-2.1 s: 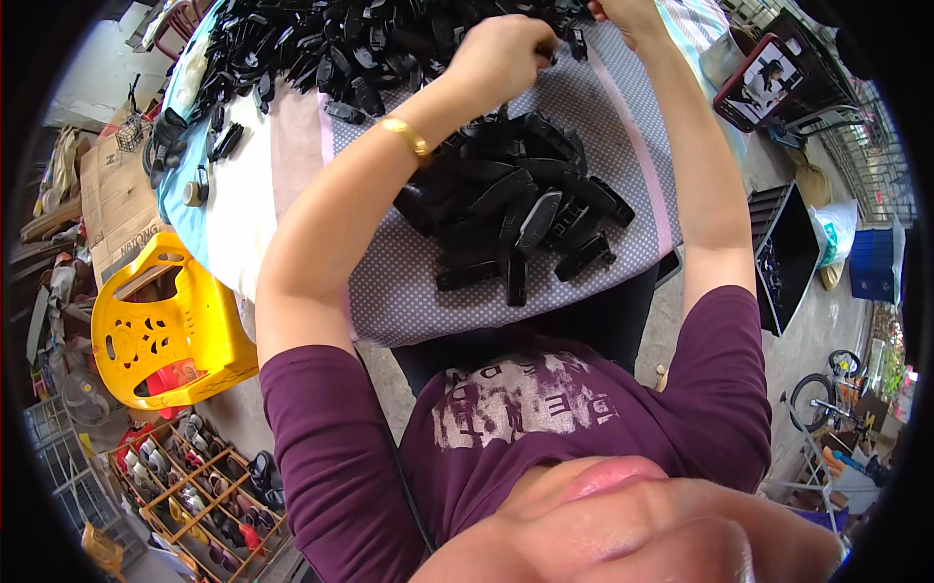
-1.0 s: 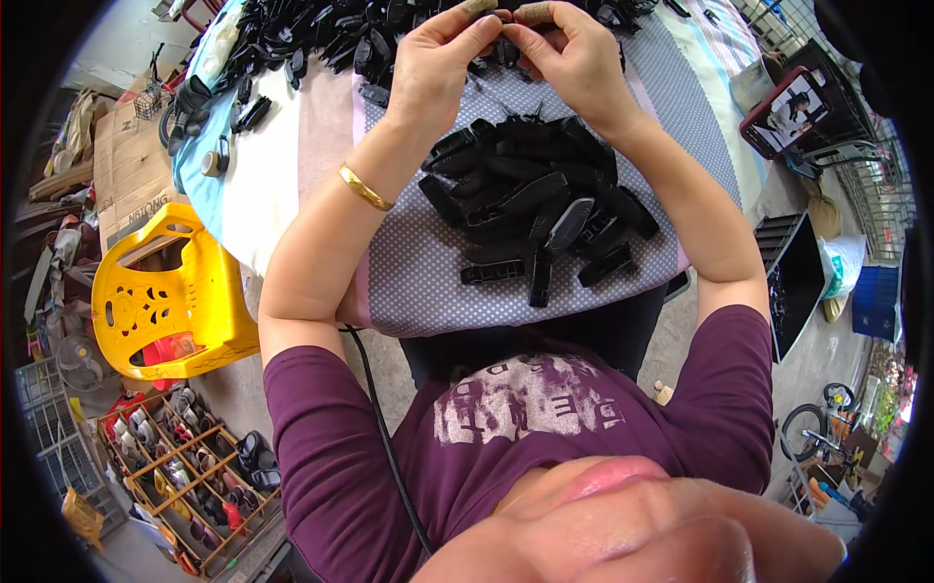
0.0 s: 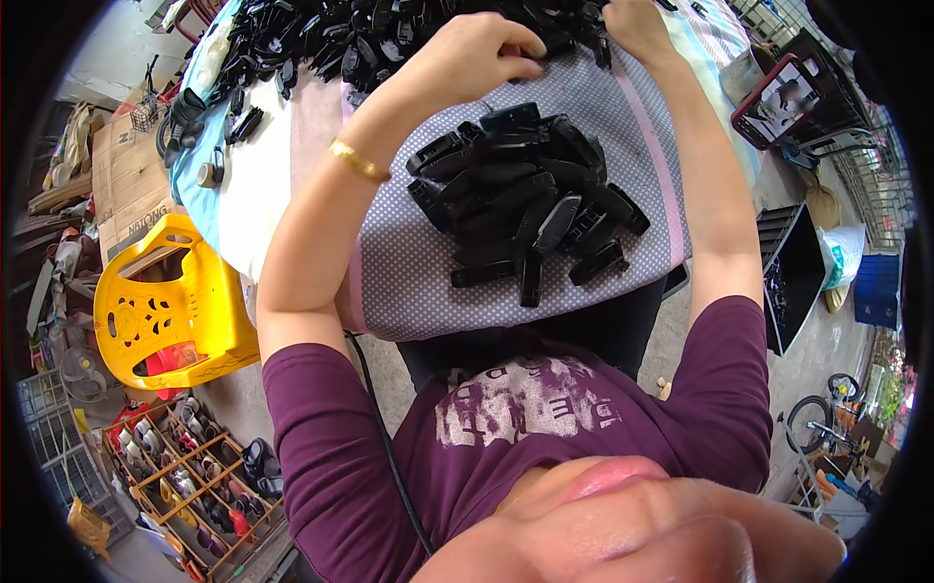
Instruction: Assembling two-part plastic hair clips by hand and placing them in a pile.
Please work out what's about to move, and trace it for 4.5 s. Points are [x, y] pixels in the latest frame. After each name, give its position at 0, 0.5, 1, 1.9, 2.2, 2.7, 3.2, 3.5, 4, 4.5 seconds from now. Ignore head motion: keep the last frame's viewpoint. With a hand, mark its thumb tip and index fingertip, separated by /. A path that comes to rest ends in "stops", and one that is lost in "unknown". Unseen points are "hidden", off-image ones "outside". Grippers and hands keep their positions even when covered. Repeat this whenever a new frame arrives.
black plastic hair clip: hidden hidden [603, 15] [506, 6] [513, 11] [503, 15] [628, 151] stops
left hand: [536, 71]/[534, 51] [509, 67]/[519, 49] [578, 36]/[586, 31] [483, 16]/outside [490, 9]/outside outside [575, 69]/[559, 51] [557, 40]/[557, 28] [480, 4]/outside [476, 4]/outside
right hand: [604, 1]/outside [566, 5]/outside outside [519, 10]/[501, 6] outside [495, 50]/[497, 48] [590, 30]/[596, 21] [584, 8]/[588, 1] [509, 24]/[503, 12] [510, 21]/[507, 3]

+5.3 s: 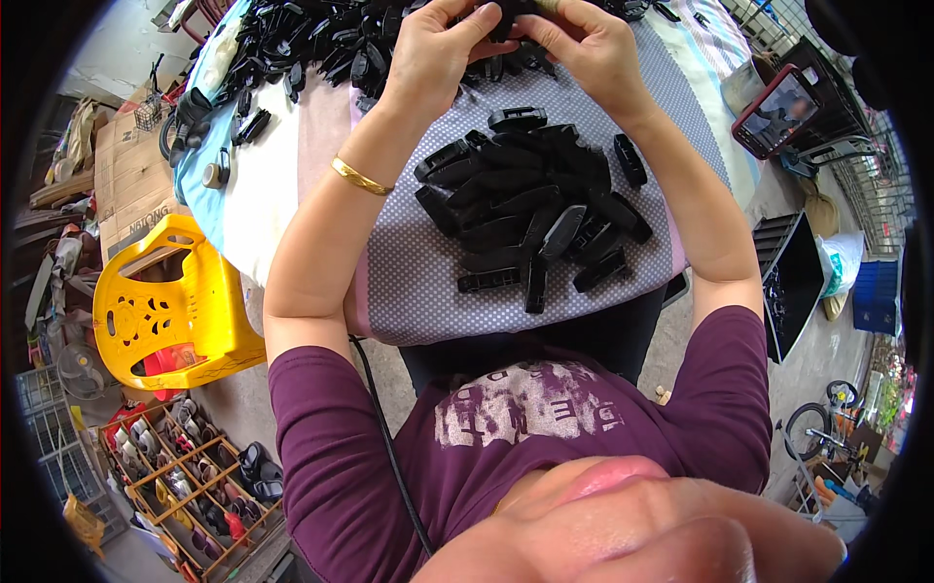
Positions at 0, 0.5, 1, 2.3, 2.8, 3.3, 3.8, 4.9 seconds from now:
black plastic hair clip: [509, 17] [510, 15] [525, 27] [550, 153] [550, 153] [550, 153] [550, 153] hidden
black plastic hair clip: hidden hidden hidden [532, 27] [503, 23] [504, 29] [502, 43] [527, 168]
left hand: [484, 11]/outside [492, 18]/outside [494, 24]/[517, 7] [513, 32]/[505, 30] [478, 31]/[492, 9] [489, 27]/[491, 6] [481, 35]/[496, 20] [485, 53]/[491, 28]
right hand: [517, 28]/[514, 10] [516, 36]/[519, 13] [505, 63]/[506, 49] outside [520, 39]/[511, 10] [508, 51]/[504, 21] [507, 61]/[501, 48] [556, 45]/[563, 32]

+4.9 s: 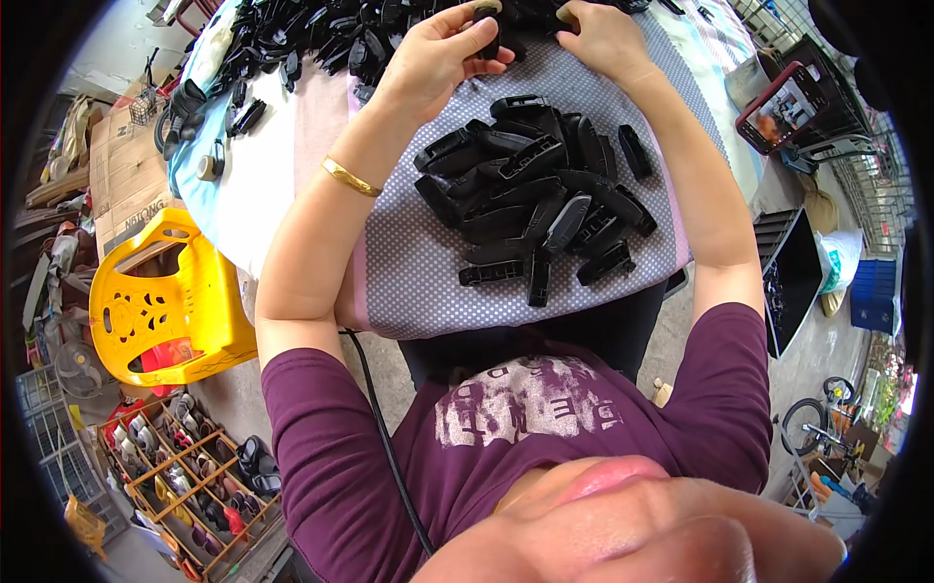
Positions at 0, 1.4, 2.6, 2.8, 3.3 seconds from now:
black plastic hair clip: [486, 35] [506, 24] [519, 135] stops
left hand: [487, 41]/[492, 17] [471, 15]/[490, 4] [515, 42]/[498, 20] [506, 36]/[489, 14] [488, 21]/outside
right hand: [559, 36]/[565, 22] [494, 55]/[493, 45] [541, 2]/outside [528, 16]/outside [520, 27]/outside

